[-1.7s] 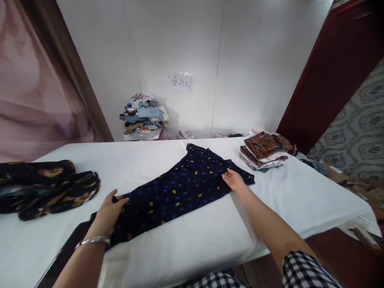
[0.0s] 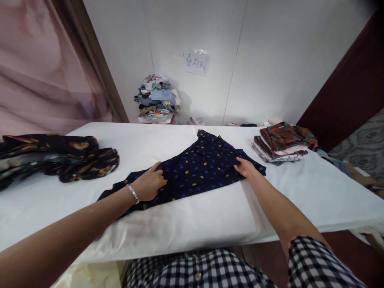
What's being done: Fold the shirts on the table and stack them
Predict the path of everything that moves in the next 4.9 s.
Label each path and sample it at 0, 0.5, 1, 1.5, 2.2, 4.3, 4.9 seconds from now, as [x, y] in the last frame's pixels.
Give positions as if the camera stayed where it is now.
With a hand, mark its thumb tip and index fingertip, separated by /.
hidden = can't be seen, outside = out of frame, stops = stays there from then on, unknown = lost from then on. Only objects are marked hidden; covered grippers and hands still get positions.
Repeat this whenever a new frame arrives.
navy shirt with blue and yellow dots: [189, 172] [187, 173] [182, 174] [184, 172] [204, 177] [199, 176] [194, 178]
left hand: [156, 188]/[160, 189] [150, 189]/[149, 193] unknown
right hand: [237, 157]/[237, 157] [247, 164]/[246, 164] [254, 171]/[255, 170] [249, 165]/[251, 160] [238, 163]/[235, 162] [171, 174]/[169, 170] [213, 136]/[211, 137]

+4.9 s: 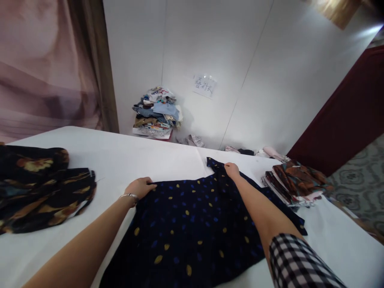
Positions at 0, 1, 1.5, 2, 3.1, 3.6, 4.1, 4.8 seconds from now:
navy shirt with blue and yellow dots: [201, 224] [207, 227] [218, 237] [224, 240] [204, 239] [197, 231] [207, 234] [217, 235]
left hand: [155, 185]/[152, 188] [150, 188]/[154, 187] [140, 241]/[149, 242] [141, 261]/[154, 257] [229, 279]/[222, 274] unknown
right hand: [224, 165]/[221, 167] [304, 176]/[302, 175] [320, 217]/[316, 206] [328, 228]/[325, 217] [254, 191]/[244, 184] [257, 193]/[253, 193] [271, 192]/[271, 191] [266, 194]/[260, 187]

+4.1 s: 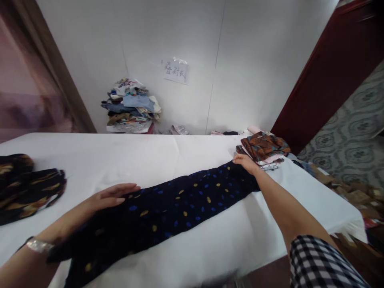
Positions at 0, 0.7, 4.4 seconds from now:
right hand: [231, 162]/[233, 162] [231, 166]/[227, 161] [198, 193]/[198, 183]

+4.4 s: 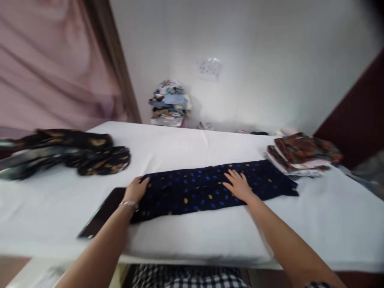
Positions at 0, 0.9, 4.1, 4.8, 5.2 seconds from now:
navy shirt with blue and yellow dots: [210, 189] [242, 186] [199, 187] [197, 188] [206, 189]
left hand: [150, 177]/[146, 179] [206, 169]/[202, 159] [158, 180]/[154, 177] [158, 182]/[156, 179] [159, 180]/[157, 178]
right hand: [224, 182]/[224, 174] [232, 179]/[229, 172] [246, 166]/[249, 166] [218, 174]/[221, 165] [203, 185]/[203, 174]

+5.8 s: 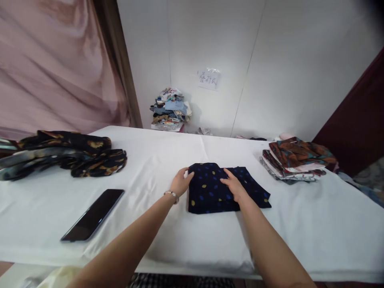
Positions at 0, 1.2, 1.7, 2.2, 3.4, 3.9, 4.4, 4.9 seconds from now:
navy shirt with blue and yellow dots: [222, 189] [221, 190] [223, 189] [222, 188] [222, 147] [200, 189] stops
left hand: [193, 171]/[190, 167] [219, 170]/[217, 162] [226, 173]/[223, 169] [227, 171]/[225, 166] [205, 141]/[202, 138] [178, 202]/[178, 197] [179, 190]/[172, 195] [186, 183]/[182, 183]
right hand: [221, 178]/[223, 169] [242, 203]/[241, 209] [229, 192]/[237, 201] [230, 192]/[237, 201] [229, 157]/[232, 150] [215, 205]/[214, 201] [214, 190]/[216, 192] [215, 189]/[218, 179]

